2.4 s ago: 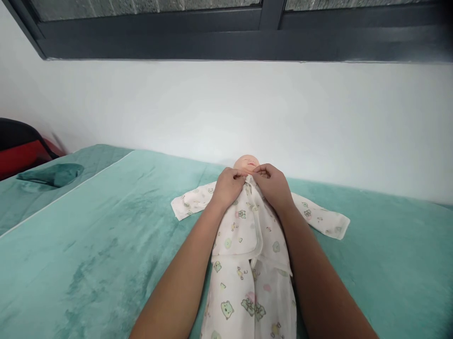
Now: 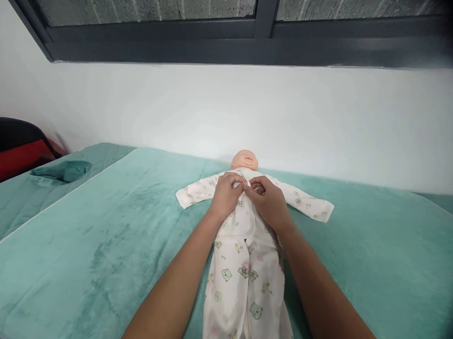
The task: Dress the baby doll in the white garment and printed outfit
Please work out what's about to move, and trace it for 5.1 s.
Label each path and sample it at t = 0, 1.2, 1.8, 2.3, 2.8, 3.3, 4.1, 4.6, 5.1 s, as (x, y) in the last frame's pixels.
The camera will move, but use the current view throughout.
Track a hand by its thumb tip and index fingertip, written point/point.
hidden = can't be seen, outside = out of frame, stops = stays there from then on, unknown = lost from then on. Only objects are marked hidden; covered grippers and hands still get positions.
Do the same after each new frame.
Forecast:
left hand: (244, 185)/(246, 186) (245, 183)/(246, 185) (251, 185)/(248, 185) (247, 189)/(247, 179) (245, 191)/(247, 178) (245, 188)/(246, 177) (243, 184)/(244, 177) (242, 182)/(243, 178) (239, 183)/(247, 180)
right hand: (246, 187)/(249, 187) (250, 189)/(250, 183) (249, 192)/(250, 183) (247, 194)/(250, 182) (247, 195)/(250, 183) (246, 196)/(248, 183) (245, 194)/(248, 181) (245, 193)/(248, 182) (253, 185)/(252, 181)

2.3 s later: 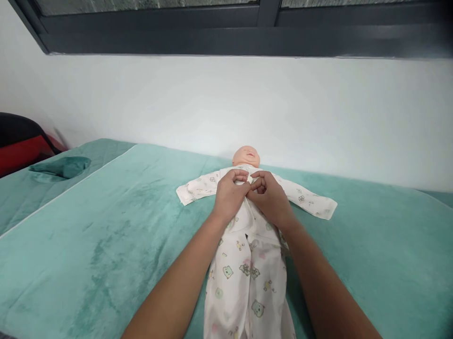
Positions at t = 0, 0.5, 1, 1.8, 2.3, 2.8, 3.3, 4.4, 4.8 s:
left hand: (249, 186)/(248, 175) (246, 187)/(249, 174) (247, 184)/(248, 173) (245, 180)/(245, 173) (244, 178)/(245, 174) (240, 180)/(248, 176) (240, 181)/(246, 179) (240, 188)/(240, 191) (247, 192)/(250, 197)
right hand: (248, 191)/(251, 178) (249, 192)/(252, 179) (247, 192)/(250, 180) (247, 190)/(249, 177) (247, 189)/(250, 179) (255, 181)/(254, 177) (255, 183)/(250, 180) (247, 200)/(255, 207) (257, 197)/(257, 201)

